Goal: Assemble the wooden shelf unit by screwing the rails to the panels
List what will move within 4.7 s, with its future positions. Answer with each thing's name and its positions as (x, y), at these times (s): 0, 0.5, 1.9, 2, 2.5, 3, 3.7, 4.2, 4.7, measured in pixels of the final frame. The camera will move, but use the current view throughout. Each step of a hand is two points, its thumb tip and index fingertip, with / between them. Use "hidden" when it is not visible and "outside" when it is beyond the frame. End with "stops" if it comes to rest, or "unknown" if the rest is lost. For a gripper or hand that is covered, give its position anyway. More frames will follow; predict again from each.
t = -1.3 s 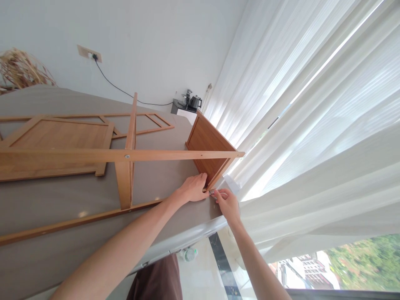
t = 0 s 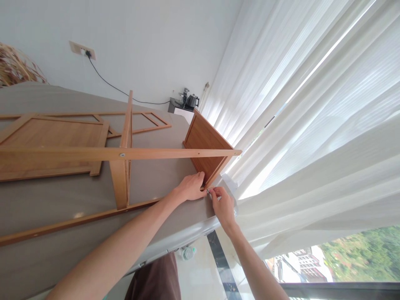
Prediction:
wooden side frame with two attached shelves: (121, 163) (122, 161) (120, 161) (121, 162) (124, 162) (124, 161) (122, 163) (125, 162) (129, 164)

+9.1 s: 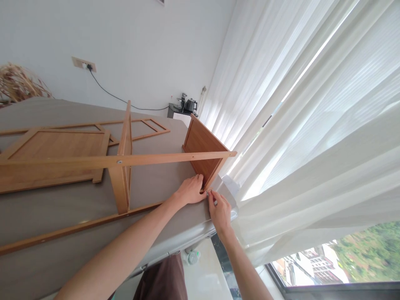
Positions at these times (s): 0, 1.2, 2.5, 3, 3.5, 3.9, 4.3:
wooden side frame with two attached shelves: (119, 170) (134, 169) (131, 171) (131, 170) (132, 169) (141, 169) (134, 171)

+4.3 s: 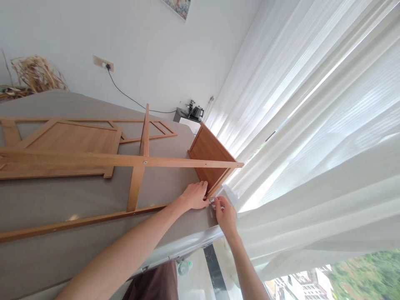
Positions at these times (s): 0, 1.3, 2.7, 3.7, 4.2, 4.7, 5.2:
wooden side frame with two attached shelves: (142, 170) (138, 169) (136, 168) (131, 167) (130, 168) (127, 168) (137, 168)
left hand: (208, 198)/(206, 190) (208, 198)/(206, 190) (208, 198)/(206, 191) (208, 197)/(206, 190) (208, 198)/(206, 190) (208, 197)/(205, 189) (200, 218)/(198, 208)

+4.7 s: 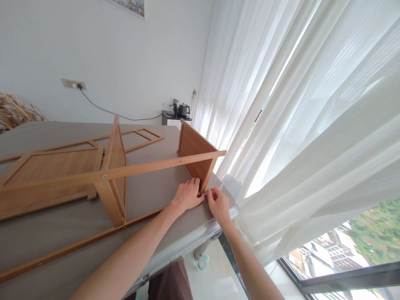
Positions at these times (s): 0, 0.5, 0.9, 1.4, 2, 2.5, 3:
wooden side frame with two attached shelves: (106, 184) (108, 183) (108, 183) (113, 180) (140, 170) (149, 160) (153, 157)
left hand: (203, 192)/(199, 185) (193, 215)/(189, 206) (98, 230)/(89, 224) (111, 232)/(110, 234) (134, 213)/(133, 216) (146, 197)/(143, 200) (136, 200)/(135, 202)
right hand: (209, 189)/(208, 196) (210, 190)/(208, 197) (208, 192)/(208, 196) (205, 195)/(206, 199) (173, 183)/(174, 191) (173, 170)/(175, 176) (158, 171)/(159, 177)

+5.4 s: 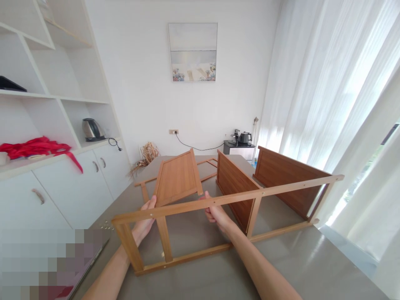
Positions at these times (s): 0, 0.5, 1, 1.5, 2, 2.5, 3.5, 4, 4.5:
wooden shelf panel: (178, 178) (187, 173) (182, 179) (179, 186) (182, 190) (170, 194) (170, 198) (168, 197) (167, 196)
left hand: (160, 196)/(161, 204) (170, 201)/(174, 206) (172, 210)/(177, 203) (174, 211)/(180, 202) (135, 221)/(161, 219) (139, 225)/(154, 225) unknown
right hand: (206, 192)/(203, 205) (204, 174)/(206, 182) (181, 167)/(192, 177) (172, 177)/(182, 185) (175, 183)/(186, 193) (156, 195)/(172, 205) (156, 194)/(171, 205) (155, 193)/(167, 205) (156, 194)/(167, 206)

